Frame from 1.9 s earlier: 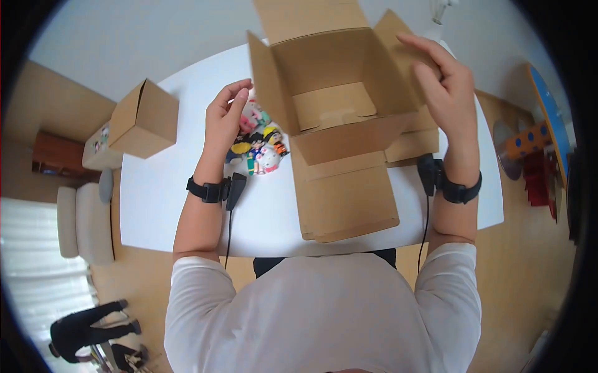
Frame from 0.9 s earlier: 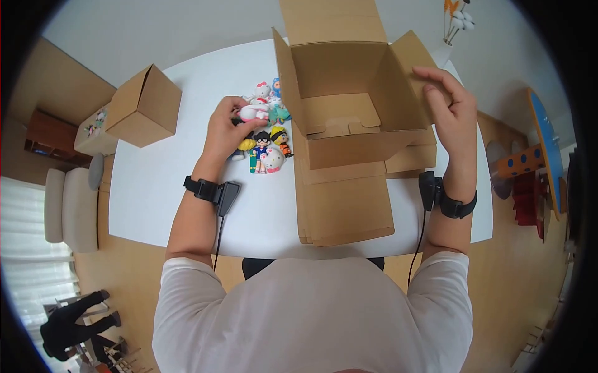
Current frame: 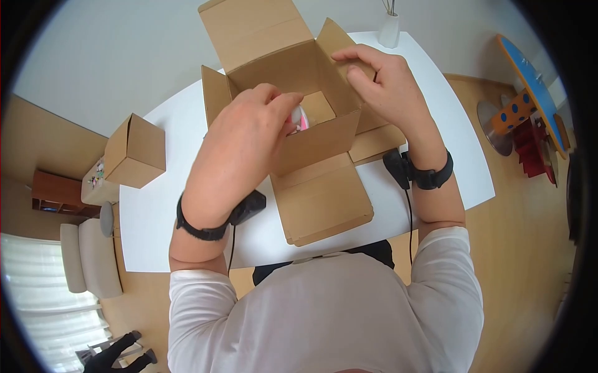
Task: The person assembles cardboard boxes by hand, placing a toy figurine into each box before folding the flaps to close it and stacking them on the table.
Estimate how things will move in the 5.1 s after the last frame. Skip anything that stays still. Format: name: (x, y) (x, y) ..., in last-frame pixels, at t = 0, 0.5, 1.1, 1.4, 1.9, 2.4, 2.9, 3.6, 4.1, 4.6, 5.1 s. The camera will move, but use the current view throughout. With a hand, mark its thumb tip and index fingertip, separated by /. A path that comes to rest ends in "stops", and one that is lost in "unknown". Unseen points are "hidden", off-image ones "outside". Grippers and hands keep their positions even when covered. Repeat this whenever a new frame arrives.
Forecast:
brown cardboard box: (294, 107) (294, 107) (286, 107) (286, 109) (289, 115) (289, 118) (287, 120) (277, 126) (284, 123) (291, 125) (299, 124)
pink and white toy figurine: (299, 119) (317, 123) (317, 123) (317, 123) (317, 123) hidden hidden hidden hidden hidden hidden
left hand: (282, 126)/(295, 101) (218, 89)/(212, 57) (211, 106)/(234, 87) (217, 92)/(235, 77) (240, 98)/(227, 74) (215, 105)/(239, 90) (274, 190)/(267, 113) (261, 170)/(259, 110) (265, 165)/(282, 128) (269, 171)/(287, 136) (271, 177)/(291, 140)
right hand: (356, 69)/(338, 56) (351, 72)/(339, 61) (349, 44)/(323, 55) (331, 52)/(313, 62) (320, 70)/(307, 47) (334, 56)/(307, 63) (335, 167)/(293, 107) (323, 138)/(296, 107) (332, 141)/(299, 123) (333, 169)/(294, 121) (349, 163)/(309, 100)

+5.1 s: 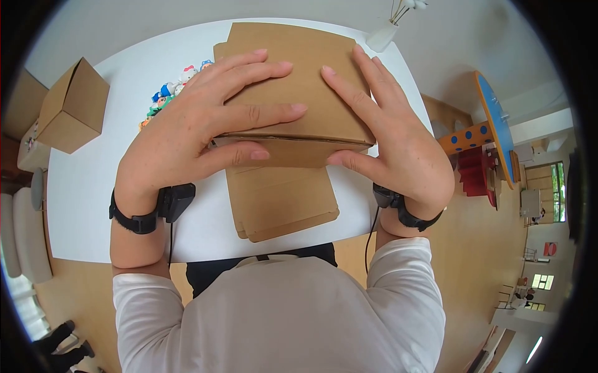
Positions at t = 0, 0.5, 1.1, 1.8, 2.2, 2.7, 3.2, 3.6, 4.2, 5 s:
brown cardboard box: (294, 96) (289, 94) (294, 92) (289, 75) (127, 44) (108, 79) (98, 90) (96, 83) stops
brown cardboard box: (74, 106) (74, 106) (74, 106) (74, 106) (74, 106) (74, 106) (59, 120) stops
brown cardboard box, folded from a flat blank: (282, 196) (282, 196) (282, 196) (282, 196) (282, 196) (282, 196) (282, 196) (282, 196) (282, 196) (307, 98)
left hand: (250, 153)/(292, 110) (254, 156)/(301, 110) (264, 152)/(294, 66) (241, 182)/(216, 75) (95, 107)/(48, 65) (90, 109)/(68, 82) (78, 114)/(60, 96) (77, 111)/(61, 93) (157, 84)/(152, 65) (245, 113)/(225, 83)
right hand: (342, 153)/(328, 70) (329, 156)/(322, 70) (335, 162)/(321, 70) (321, 178)/(359, 75) (139, 69)/(119, 5) (111, 104)/(108, 57) (101, 113)/(91, 70) (191, 105)/(183, 79) (367, 93)/(375, 71) (358, 115)/(369, 82)

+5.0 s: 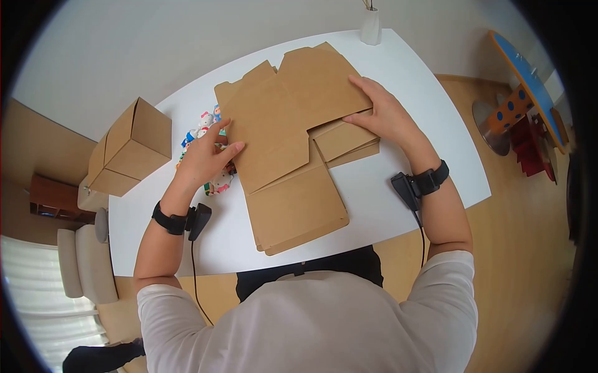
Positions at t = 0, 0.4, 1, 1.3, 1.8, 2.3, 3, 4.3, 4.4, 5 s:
brown cardboard box, folded from a flat blank: (290, 117) (283, 83) (209, 56) (213, 67) (41, 131) (124, 123) (96, 177) (128, 170) (131, 178) (129, 167)
left hand: (242, 144)/(226, 122) (230, 116)/(205, 86) (131, 96)/(142, 73) (132, 106)/(145, 85) (136, 153)/(125, 160) (183, 200)/(155, 180) (136, 186)/(121, 174) (170, 155)/(145, 110) (170, 159)/(141, 110) (182, 171)/(98, 92)
right hand: (351, 116)/(352, 79) (363, 81)/(360, 52) (324, 66)/(322, 40) (315, 71)/(313, 46) outside (261, 59)/outside (246, 79)/outside (277, 50)/(251, 37) (268, 64)/(249, 53) (256, 58)/(257, 7)

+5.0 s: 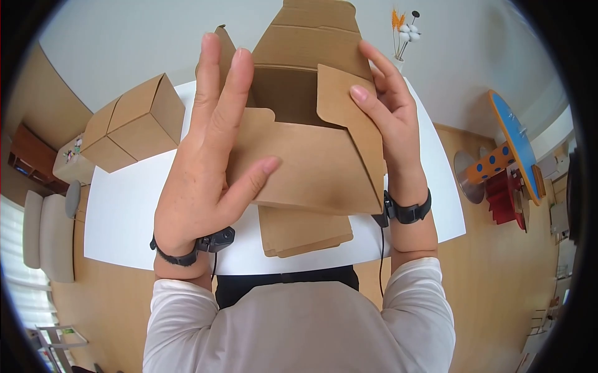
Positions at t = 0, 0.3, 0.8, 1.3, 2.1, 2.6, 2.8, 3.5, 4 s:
brown cardboard box, folded from a flat blank: (304, 140) (314, 137) (313, 138) (312, 138) (309, 151) (300, 163) (296, 174) (304, 193) (304, 191)
left hand: (271, 160)/(244, 46) (308, 214)/(278, 66) (303, 206)/(285, 77) (259, 178)/(267, 105) (271, 113)/(266, 98) (267, 141)/(266, 92) (261, 147)/(264, 102) (277, 170)/(278, 128) (279, 163)/(272, 129)
right hand: (352, 91)/(357, 48) (351, 89)/(357, 48) (352, 91)/(341, 71) (353, 93)/(346, 56) (354, 100)/(330, 95) (319, 141)/(307, 91) (310, 147)/(296, 102) (302, 173)/(280, 128) (300, 155)/(289, 118)

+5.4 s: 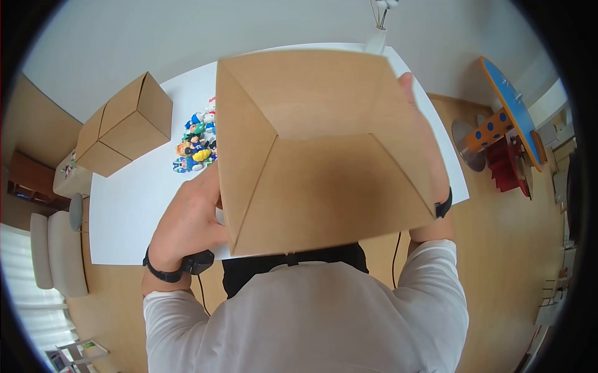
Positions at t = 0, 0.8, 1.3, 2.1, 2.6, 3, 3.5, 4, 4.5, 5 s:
brown cardboard box, folded from a flat blank: (322, 149) (301, 89) (277, 91) (288, 91) (283, 95) (285, 98) (291, 110) (280, 115) stops
white Hello Kitty figurine: hidden (226, 164) (226, 164) (226, 164) (221, 171) (214, 180) (296, 111) (248, 151) stops
left hand: (255, 235)/(250, 166) (226, 114)/(244, 70) (226, 126)/(231, 98) (208, 134)/(209, 127) (229, 174)/(227, 149) (212, 198)/(222, 162) (286, 118)/(287, 97) (162, 72)/(154, 50) (227, 76)/(227, 54) (225, 80)/(217, 55)
right hand: (400, 72)/(353, 77) (337, 92)/(362, 43) (329, 96)/(347, 54) (329, 17)/(323, 11) (319, 9)/(307, 18) (327, 11)/(310, 20) (327, 15)/(311, 24) (320, 15)/(304, 24) (315, 11)/(297, 21) (320, 32)/(293, 45)

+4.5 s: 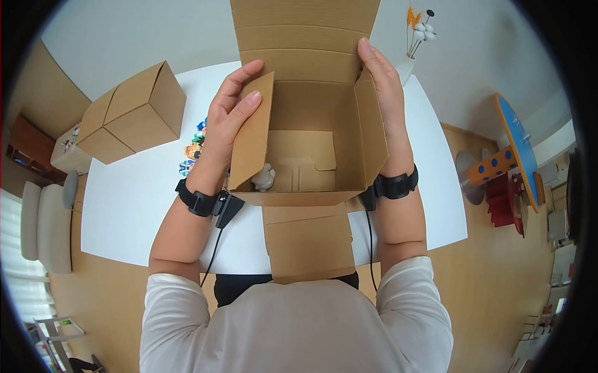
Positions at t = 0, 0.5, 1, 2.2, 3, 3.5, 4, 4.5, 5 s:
brown cardboard box, folded from a flat blank: (306, 140) (304, 139) (302, 140) (300, 140) (293, 149) stops
left hand: (259, 91)/(260, 64) (254, 94)/(248, 62) (259, 104)/(247, 62) (236, 98)/(251, 95) (261, 128)/(279, 100) (270, 199)/(292, 116) (280, 189)/(301, 127) (280, 196)/(306, 147) (274, 207)/(305, 151)
right hand: (366, 38)/(342, 43) (363, 59)/(329, 65) (332, 80)/(323, 71) (350, 83)/(323, 77) (327, 199)/(311, 115) (334, 195)/(310, 120) (335, 181)/(314, 125) (334, 183)/(312, 133) (330, 191)/(305, 130)

